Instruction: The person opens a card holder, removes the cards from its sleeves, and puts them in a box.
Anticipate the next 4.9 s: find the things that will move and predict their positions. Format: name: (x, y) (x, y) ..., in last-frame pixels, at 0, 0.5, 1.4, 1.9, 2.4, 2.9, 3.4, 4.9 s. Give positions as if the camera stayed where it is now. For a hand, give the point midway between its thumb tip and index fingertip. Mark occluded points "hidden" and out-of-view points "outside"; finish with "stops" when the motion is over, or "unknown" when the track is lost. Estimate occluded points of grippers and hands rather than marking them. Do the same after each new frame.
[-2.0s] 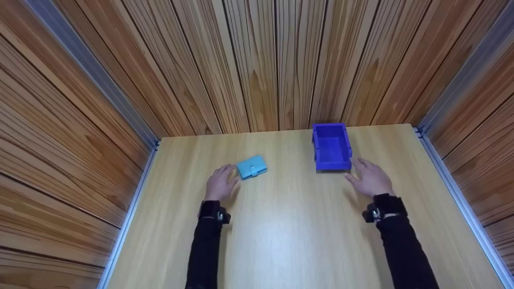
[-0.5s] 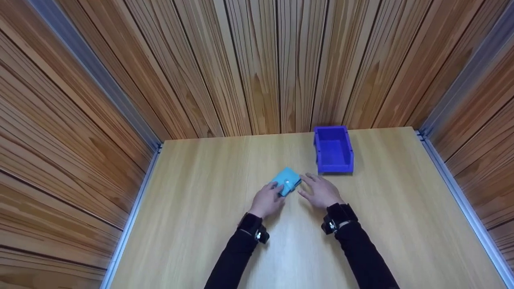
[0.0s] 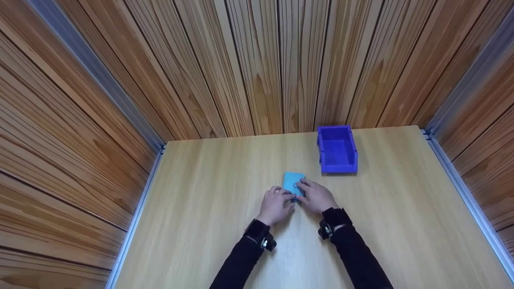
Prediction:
left hand: (298, 200) (299, 200) (293, 188) (298, 185) (304, 183) (305, 183) (304, 183) (297, 188)
right hand: (301, 191) (301, 190) (301, 189) (306, 187) (310, 187) (311, 187) (312, 187) (326, 190)

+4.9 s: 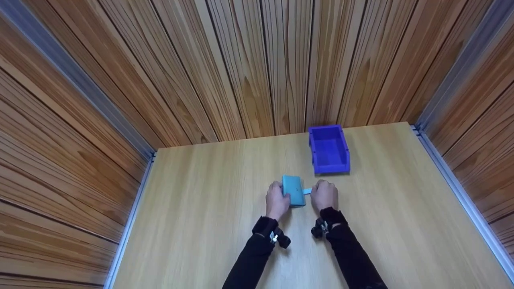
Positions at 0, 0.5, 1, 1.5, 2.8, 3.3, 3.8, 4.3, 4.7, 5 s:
light blue card holder: (293, 191) (292, 191) (293, 192) (294, 188) (292, 192) (286, 193) (281, 193) stops
left hand: (290, 191) (288, 191) (289, 190) (299, 191) (287, 186) (277, 187) (266, 186) (268, 192) stops

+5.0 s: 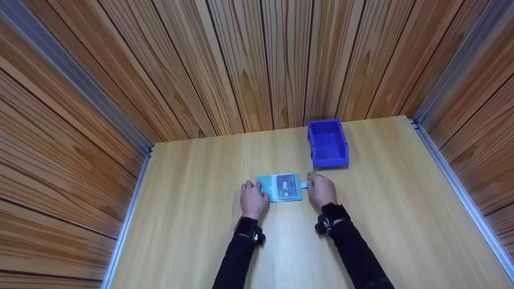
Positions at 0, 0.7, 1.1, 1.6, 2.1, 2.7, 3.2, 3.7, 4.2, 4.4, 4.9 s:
black VIP card: (287, 186) (287, 186) (287, 186) (287, 186) (285, 186) (285, 186) (285, 185) (283, 186) (273, 186) (270, 187) (267, 188)
left hand: (267, 188) (267, 188) (266, 188) (280, 189) (280, 187) (281, 185) (282, 185) (279, 185) (271, 185) (268, 186) (264, 187)
right hand: (312, 180) (295, 186) stops

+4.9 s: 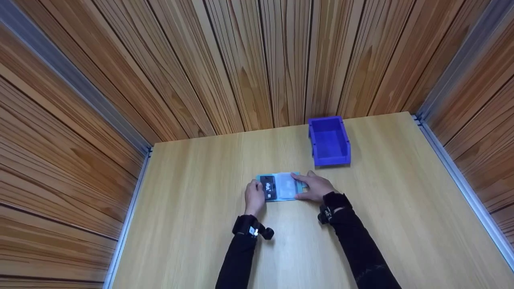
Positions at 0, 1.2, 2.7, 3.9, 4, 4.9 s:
black VIP card: (268, 187) (279, 175) (289, 172) (334, 152) stops
left hand: (265, 186) (276, 174) (276, 179) (274, 186) stops
right hand: (297, 186) (298, 185) (296, 174) (340, 156) stops

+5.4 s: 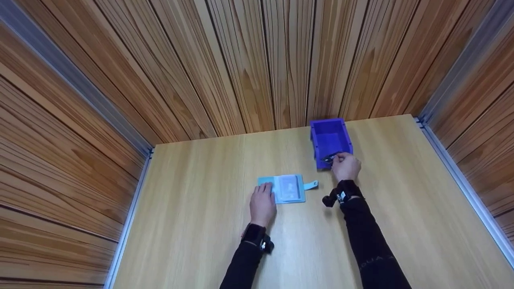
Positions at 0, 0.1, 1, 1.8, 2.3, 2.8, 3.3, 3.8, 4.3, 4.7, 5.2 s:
left hand: (277, 188) (277, 188) (276, 188) (276, 188) (277, 188) (277, 188) (277, 188) (274, 186) (268, 179) (273, 188) (273, 188)
right hand: (340, 157) (340, 158) (337, 162) (338, 154) (309, 163) (294, 184) (296, 189) (297, 185) (279, 189) (279, 193) (292, 186)

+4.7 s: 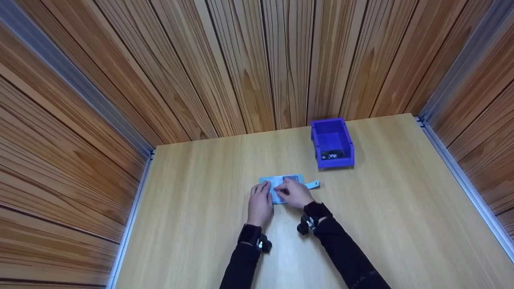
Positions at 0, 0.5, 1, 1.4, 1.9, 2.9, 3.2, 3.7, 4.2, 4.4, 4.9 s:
light blue card holder: (278, 188) (282, 189) stops
black VIP card: (291, 179) (291, 179) (291, 179) (291, 179) (291, 179) (292, 187) (292, 186) (291, 186) (283, 186) (278, 187) (275, 187)
left hand: (274, 188) (274, 188) (273, 188) (273, 188) (272, 188) (288, 186) (289, 187) (289, 187) (280, 186) (276, 186) (272, 187)
right hand: (280, 192) (293, 185) (301, 186) stops

